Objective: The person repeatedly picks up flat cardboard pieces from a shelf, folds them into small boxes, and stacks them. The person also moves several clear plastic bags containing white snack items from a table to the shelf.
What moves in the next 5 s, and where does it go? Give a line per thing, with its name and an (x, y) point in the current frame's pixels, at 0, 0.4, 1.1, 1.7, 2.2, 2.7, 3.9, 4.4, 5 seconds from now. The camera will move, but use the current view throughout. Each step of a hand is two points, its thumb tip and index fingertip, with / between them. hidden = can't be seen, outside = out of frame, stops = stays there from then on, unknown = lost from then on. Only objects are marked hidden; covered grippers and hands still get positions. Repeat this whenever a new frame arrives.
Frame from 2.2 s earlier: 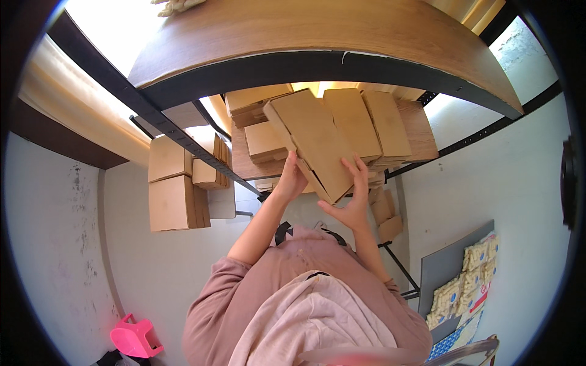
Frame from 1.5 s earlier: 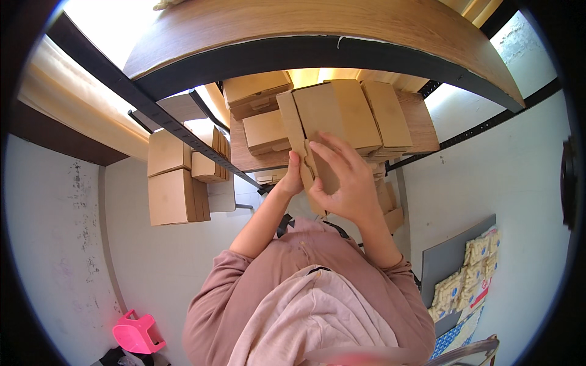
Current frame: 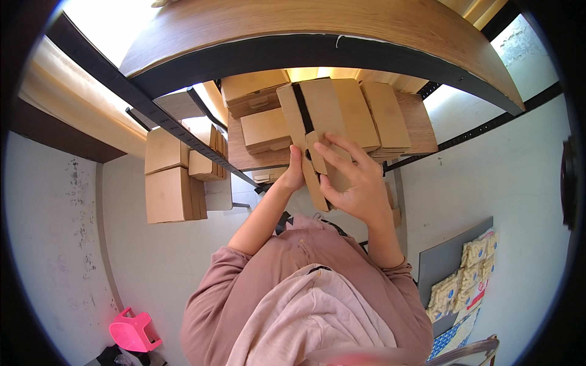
brown cardboard box: (316, 135) (320, 134) (324, 133) (322, 133) (319, 129) (319, 126) (320, 120) stops
right hand: (327, 175)/(318, 144) (331, 172)/(325, 147) (341, 172)/(335, 148) (340, 173)/(332, 148) (339, 167)/(332, 144) (338, 165)/(329, 143) (328, 148)/(329, 132) (326, 147)/(328, 133) (323, 152)/(328, 134)

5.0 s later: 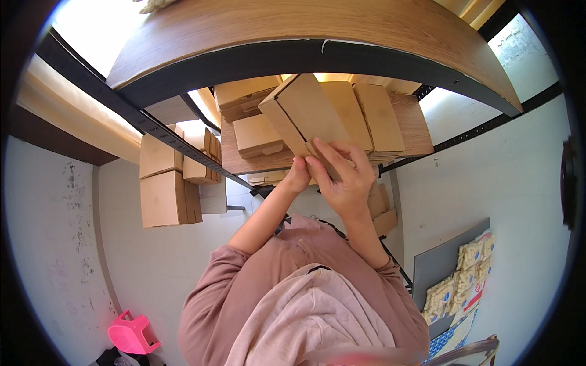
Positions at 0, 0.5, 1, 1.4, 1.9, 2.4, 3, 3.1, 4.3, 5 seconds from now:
brown cardboard box: (307, 125) (308, 130) (311, 178) (309, 185) (319, 191) (308, 186) (298, 187) (298, 188) (289, 186) (289, 185)
left hand: (287, 162)/(333, 145) (284, 144)/(322, 125) (297, 162)/(318, 168) (295, 170)/(316, 175) (309, 190)/(310, 166) (291, 195)/(286, 172) (280, 197)/(275, 183) (279, 197)/(275, 183) (280, 196)/(271, 185) unknown
right hand: (313, 159)/(318, 141) (325, 180)/(324, 153) (318, 202)/(326, 162) (314, 203)/(322, 172) (320, 193)/(325, 186) (306, 191)/(310, 186) (290, 213)/(286, 182) (290, 213)/(286, 183) (291, 212)/(287, 181) (293, 209)/(291, 184)

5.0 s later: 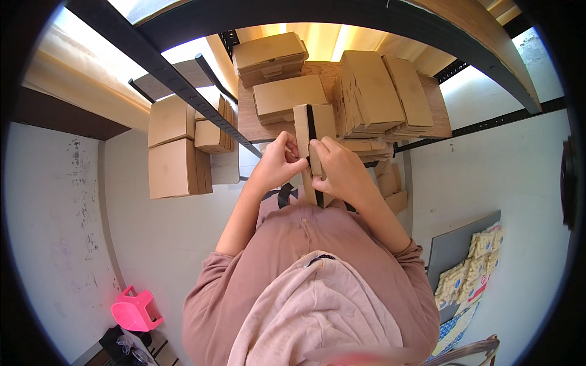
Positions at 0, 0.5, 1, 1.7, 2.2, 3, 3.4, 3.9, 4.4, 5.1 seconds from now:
brown cardboard box: (316, 151) (308, 142) (318, 144) (315, 123) (314, 126) (313, 131) (315, 131) (318, 126) (317, 125) (315, 121)
right hand: (319, 178)/(319, 151) (318, 172)/(312, 133) (317, 168)/(313, 149) (312, 181)/(331, 114) (319, 173)/(329, 111) (317, 161)/(326, 109) (319, 160)/(328, 107) (318, 154)/(333, 105) (318, 150)/(335, 102) (313, 151)/(333, 101)

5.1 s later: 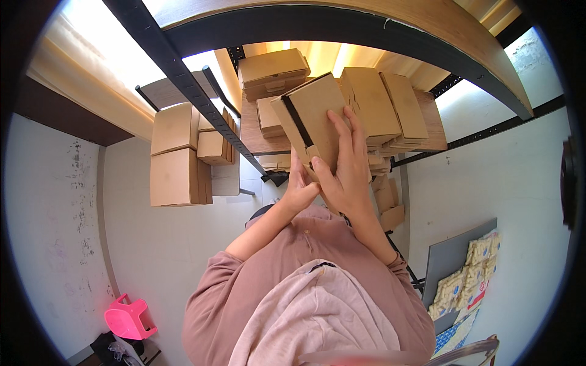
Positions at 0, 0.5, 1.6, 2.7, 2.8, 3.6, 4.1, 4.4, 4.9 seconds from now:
brown cardboard box: (318, 133) (317, 129) (329, 132) (421, 101) (418, 96) stops
brown cardboard box: (269, 117) (269, 117) (269, 117) (289, 115) (289, 115) (289, 124) (302, 135) (321, 119) (384, 96)
brown cardboard box: hidden hidden hidden hidden hidden hidden (280, 112) (280, 112) (292, 115)
left hand: (316, 184)/(300, 131) (316, 184)/(300, 129) (321, 171)/(305, 125) (271, 126)/(255, 141) (271, 125)/(255, 140) (268, 138)/(263, 136) (295, 178)/(288, 157) (332, 166)/(316, 140) (286, 138)/(273, 107)
right hand: (316, 160)/(335, 114) (314, 158)/(333, 112) (323, 156)/(337, 117) (430, 133)/(438, 131) (432, 134)/(441, 132) (315, 139)/(327, 139) (310, 147)/(309, 139) (307, 155)/(339, 112) (373, 119)/(397, 93)

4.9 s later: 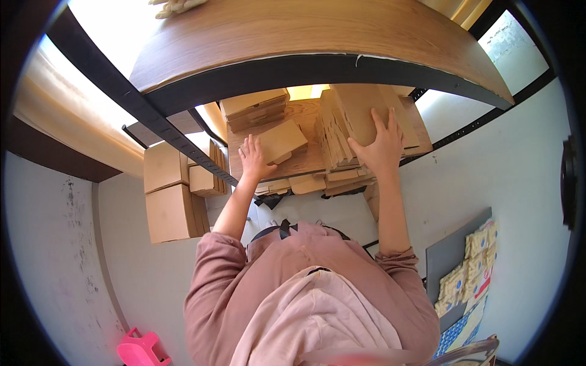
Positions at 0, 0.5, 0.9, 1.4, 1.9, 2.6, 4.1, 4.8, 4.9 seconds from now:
brown cardboard box: (277, 142) (283, 132) (292, 201) (299, 171) (312, 179) (315, 180) (332, 143) (405, 117) (405, 116)
left hand: (274, 165)/(258, 136) (278, 168)/(259, 137) (269, 215)/(279, 175) (295, 176)/(287, 152) (296, 183)/(304, 170) (302, 184)/(308, 168) (316, 160)/(320, 145) (270, 169)/(260, 135) (266, 166)/(257, 133)
right hand: (355, 140)/(375, 110) (336, 150)/(347, 128) (312, 220)/(284, 171) (300, 194)/(308, 155) (320, 176)/(323, 148) (323, 174)/(315, 152) (352, 186)/(338, 172) (408, 156)/(404, 126) (405, 153)/(409, 123)

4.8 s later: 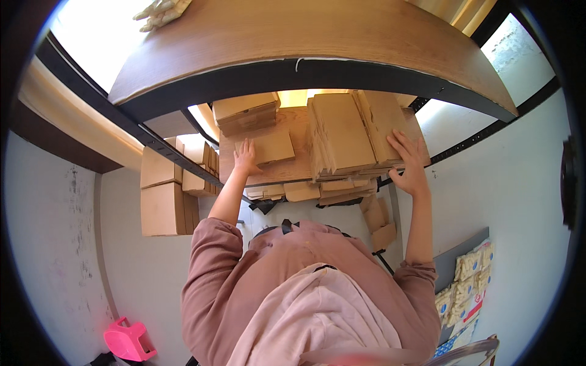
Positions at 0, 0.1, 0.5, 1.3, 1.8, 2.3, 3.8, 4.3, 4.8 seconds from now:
brown cardboard box: (269, 147) (268, 147) (268, 149) (345, 136) (352, 133) stops
brown cardboard box: (245, 105) (245, 105) (245, 105) (245, 105) (257, 113) hidden (311, 244) stops
left hand: (259, 175)/(251, 140) (256, 171)/(249, 138) (265, 170)/(250, 145) (263, 152)/(239, 116) (254, 128)/(239, 100) (244, 123)/(240, 98) (301, 255)/(303, 218) (310, 255)/(316, 215) (300, 242)/(317, 214)
right hand: (395, 168)/(391, 136) (391, 165)/(396, 133) (379, 158)/(401, 134) (341, 175)/(376, 149) (331, 153)/(367, 147) (326, 222)/(345, 220) (327, 251)/(329, 216) (327, 249)/(335, 214) (320, 275)/(331, 231)

